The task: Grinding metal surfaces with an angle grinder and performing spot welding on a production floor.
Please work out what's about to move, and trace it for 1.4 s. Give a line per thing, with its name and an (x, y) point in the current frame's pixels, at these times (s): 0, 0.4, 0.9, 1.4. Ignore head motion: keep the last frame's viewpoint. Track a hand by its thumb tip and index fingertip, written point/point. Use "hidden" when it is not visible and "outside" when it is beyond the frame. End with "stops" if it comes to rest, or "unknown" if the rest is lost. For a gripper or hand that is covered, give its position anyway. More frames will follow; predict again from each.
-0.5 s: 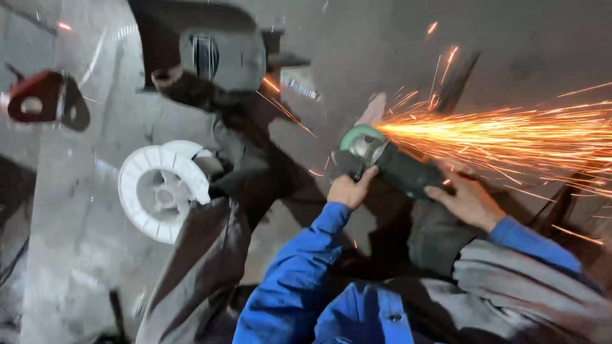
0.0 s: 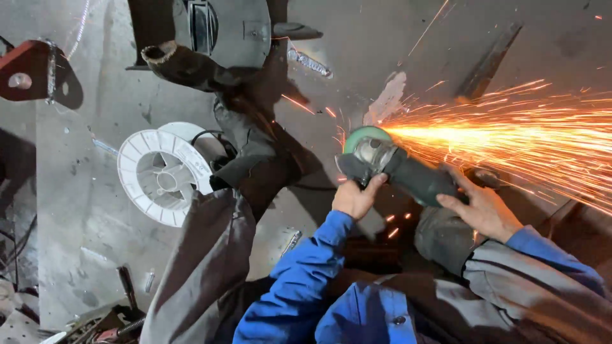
left hand: (382, 178)/(365, 185) (380, 178)/(365, 190) (387, 180)/(370, 195) (396, 170)/(379, 183)

